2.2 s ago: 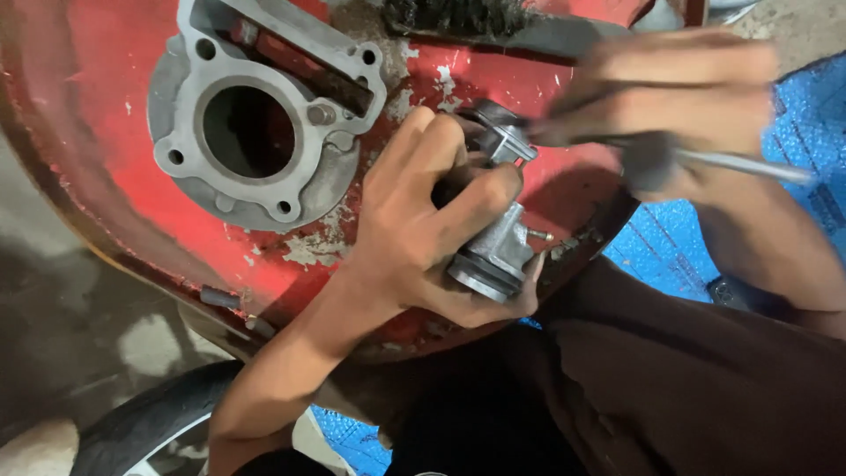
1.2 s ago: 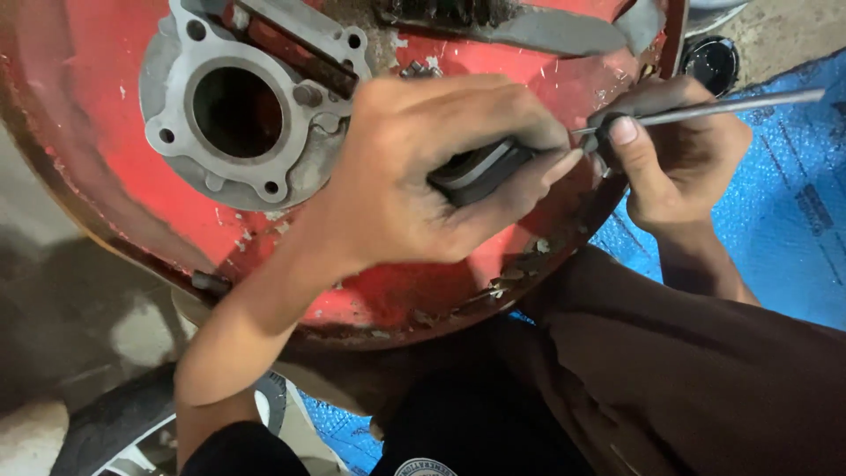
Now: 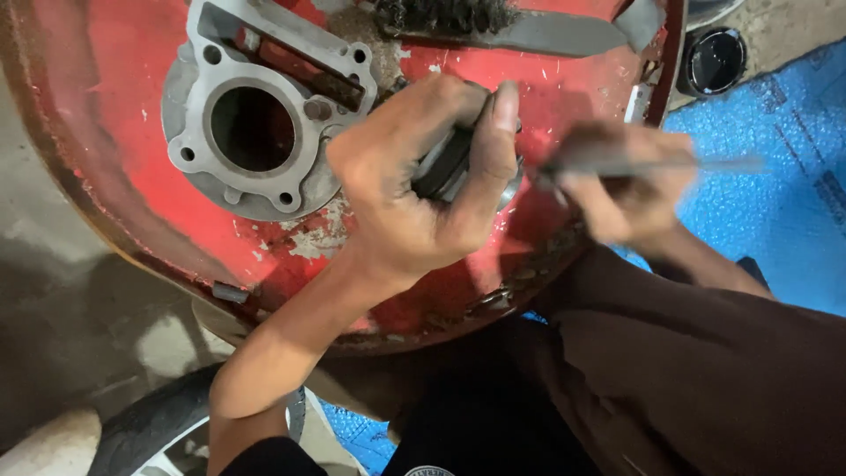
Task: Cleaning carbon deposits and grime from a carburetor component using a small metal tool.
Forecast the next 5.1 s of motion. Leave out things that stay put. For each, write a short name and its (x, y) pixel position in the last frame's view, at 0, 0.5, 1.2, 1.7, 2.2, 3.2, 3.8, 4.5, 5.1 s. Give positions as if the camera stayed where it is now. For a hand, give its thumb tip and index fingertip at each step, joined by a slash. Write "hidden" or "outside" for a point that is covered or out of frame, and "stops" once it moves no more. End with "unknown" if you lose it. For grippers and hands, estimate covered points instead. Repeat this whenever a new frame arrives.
metal carburetor body with black flange: (463, 156) (463, 156) (469, 156) (464, 152) (457, 145) (438, 149) (449, 155) (454, 153) (463, 152)
thin metal rod tool: (648, 167) (660, 125) (687, 140) (692, 135) (689, 150) (660, 135) (685, 112) (634, 196) (661, 144)
left hand: (508, 99)/(501, 144) (532, 151)/(523, 173) (530, 157)/(530, 175) (529, 146)/(529, 163) (510, 132)/(517, 152) (489, 123)/(502, 148) (494, 131)/(507, 145) (488, 125)/(502, 146) (494, 129)/(503, 142)
right hand: (577, 152)/(578, 166) (573, 132)/(577, 148) (572, 136)/(582, 161) (588, 134)/(611, 153) (609, 164)/(624, 166) (572, 170)/(599, 131) (618, 144)/(605, 146) (596, 176)/(562, 187) (585, 154)/(578, 154)

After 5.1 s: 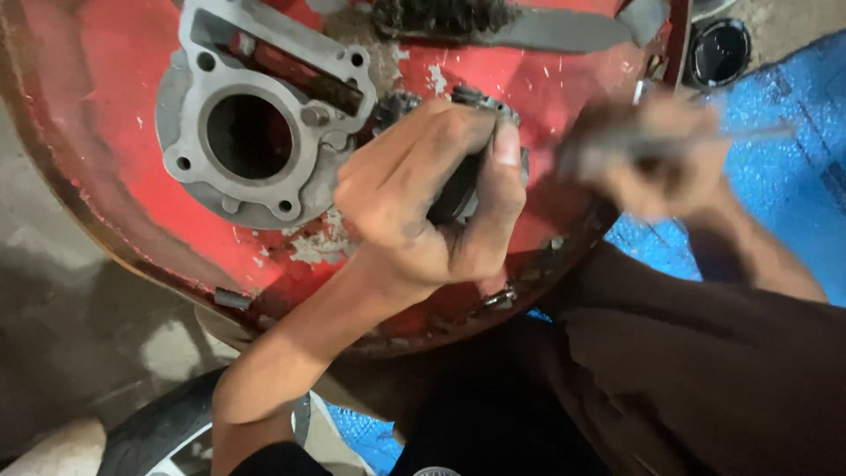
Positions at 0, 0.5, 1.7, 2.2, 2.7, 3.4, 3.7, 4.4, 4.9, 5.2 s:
thin metal rod tool: (668, 144) (670, 120) (659, 226) (649, 204) (654, 209) (653, 190) (637, 206) (639, 172) (663, 105) (639, 60)
left hand: (498, 135)/(507, 147) (491, 129)/(503, 146) (472, 123)/(490, 136) (470, 118)/(489, 131) (464, 120)/(482, 136) (461, 115)/(483, 141) (459, 120)/(483, 135) (471, 117)/(492, 133) stops
right hand: (589, 155)/(582, 156) (595, 126)/(583, 140) (593, 185)/(561, 210) (663, 203)/(605, 203) (578, 214)/(578, 224) (572, 168)/(583, 173) (670, 181)/(597, 239) (586, 178)/(580, 180) (568, 133)/(565, 149) (567, 92)/(572, 110)

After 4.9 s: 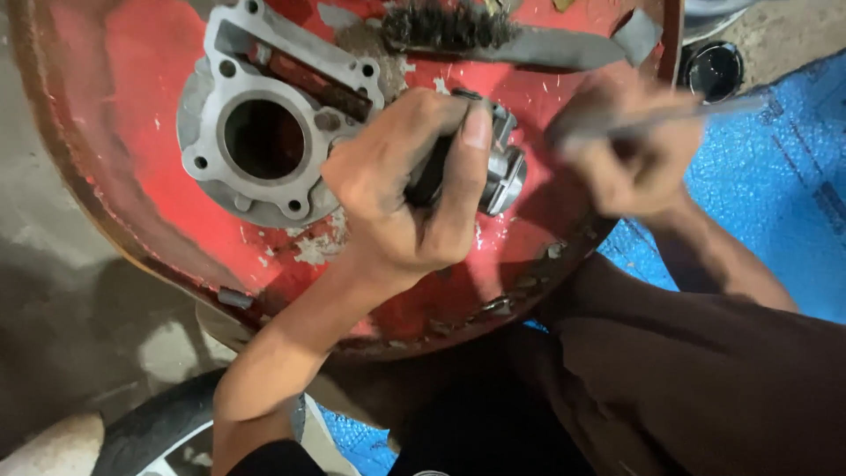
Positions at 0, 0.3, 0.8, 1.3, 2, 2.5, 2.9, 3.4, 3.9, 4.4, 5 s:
metal carburetor body with black flange: (469, 161) (466, 165) (476, 168) (482, 178) (487, 173) (484, 181) (475, 181) (474, 180) (477, 173) (473, 174) (468, 178)
thin metal rod tool: (654, 120) (633, 79) (644, 84) (640, 117) (683, 108) (650, 101) (614, 119) (623, 101) (626, 115) (629, 160) (652, 164)
left hand: (476, 121)/(491, 140) (476, 118)/(490, 137) (489, 129)/(491, 157) (501, 127)/(498, 165) (512, 137)/(504, 173) (502, 132)/(498, 172) (501, 134)/(494, 170) (495, 139)/(495, 172) (486, 148)/(495, 166) (502, 175)/(507, 183) (509, 193)/(519, 203)
right hand: (566, 144)/(564, 160) (566, 107)/(571, 124) (565, 115)/(568, 128) (552, 141)/(551, 145) (580, 119)/(583, 141) (567, 117)/(578, 146) (556, 135)/(565, 159) (555, 115)/(566, 145) (561, 141)/(566, 153) (545, 189)/(547, 191) (562, 176)/(558, 189)

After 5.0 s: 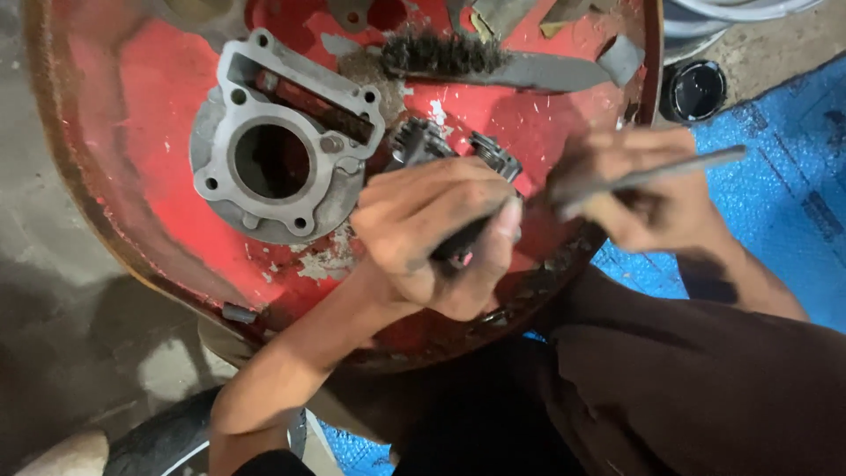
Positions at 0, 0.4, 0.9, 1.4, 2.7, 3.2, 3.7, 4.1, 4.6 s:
metal carburetor body with black flange: (465, 196) (470, 191) (470, 185) (472, 177) (474, 179) (475, 181) (475, 175) (483, 175) (486, 173)
thin metal rod tool: (637, 177) (619, 131) (689, 119) (678, 135) (654, 137) (630, 222) (628, 212) (609, 157) (573, 170)
left hand: (503, 210)/(513, 217) (511, 208)/(513, 217) (482, 185)/(496, 198) (480, 170)/(492, 185) (470, 157)/(488, 165) (471, 153)/(486, 162) (473, 151)/(488, 163) (481, 160)/(488, 164) (487, 164)/(480, 168)
right hand: (553, 190)/(551, 201) (552, 159)/(550, 173) (631, 113)/(629, 107) (628, 155)/(615, 153) (604, 168)/(601, 187) (680, 225)/(685, 209) (658, 233)/(675, 221) (570, 147)/(563, 140) (549, 269)/(510, 134)

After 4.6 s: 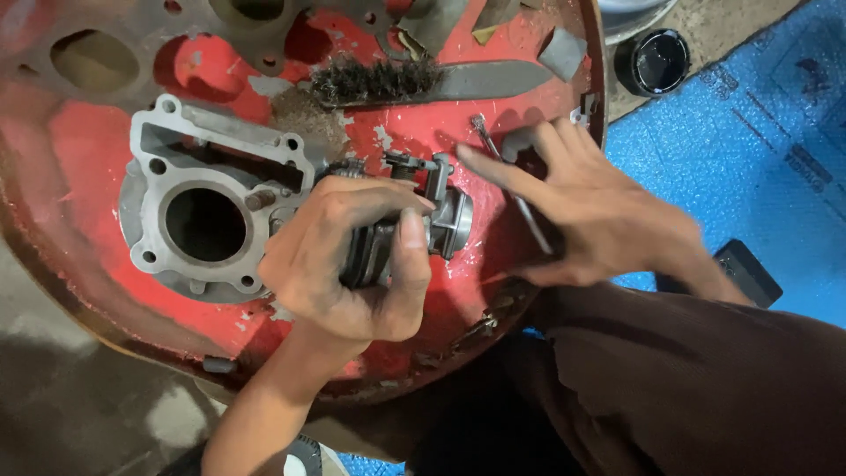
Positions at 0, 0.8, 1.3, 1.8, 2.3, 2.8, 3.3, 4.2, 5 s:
metal carburetor body with black flange: (410, 221) (410, 216) (407, 218) (393, 223) (390, 224) (390, 234) stops
small gray sandpaper piece: (562, 54) (558, 136) (505, 178) (468, 212) hidden hidden hidden (461, 191) hidden
left hand: (407, 213)/(405, 214) (405, 210)/(405, 208) (406, 209)/(402, 209) (402, 210)/(405, 211) (393, 218)/(402, 215) (393, 223)/(403, 214) (396, 225)/(406, 218) (397, 226)/(406, 216) (391, 223)/(404, 215)
right hand: (523, 278)/(459, 151) (582, 111)/(560, 126) (509, 180)/(504, 172) (482, 234)/(468, 222) (486, 232)/(465, 217) (494, 255)/(465, 224) (486, 244)/(470, 228) (499, 262)/(472, 222) (494, 228)/(473, 228)

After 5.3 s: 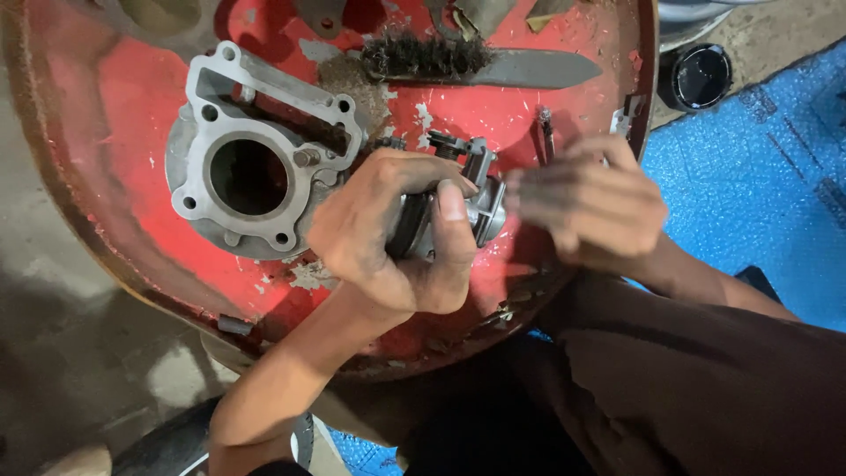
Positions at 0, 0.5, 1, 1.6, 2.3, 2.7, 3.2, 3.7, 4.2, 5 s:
metal carburetor body with black flange: (443, 204) (445, 201) (446, 201) (486, 155) (472, 152) (465, 160) (462, 161) (464, 164) (462, 161) (468, 164)
small gray sandpaper piece: hidden hidden (505, 167) (509, 160) (515, 151) (515, 154) (514, 156) (519, 145) (513, 157) (509, 187)
left hand: (452, 187)/(456, 182) (452, 186)/(457, 182) (452, 184)/(461, 181) (491, 16)/(487, 39) (461, 8)/(460, 45) (459, 11)/(456, 53) (458, 16)/(469, 30) (457, 23)/(461, 50) (455, 14)/(461, 44) (461, 9)/(464, 42)
right hand: (532, 213)/(505, 214) (540, 216)/(507, 212) (541, 216)/(508, 209) (568, 145)/(540, 160) (556, 190)/(516, 178) (553, 245)/(506, 190) (543, 241)/(507, 193) (527, 162)/(517, 190) (539, 226)/(506, 196) (530, 212)/(509, 196)

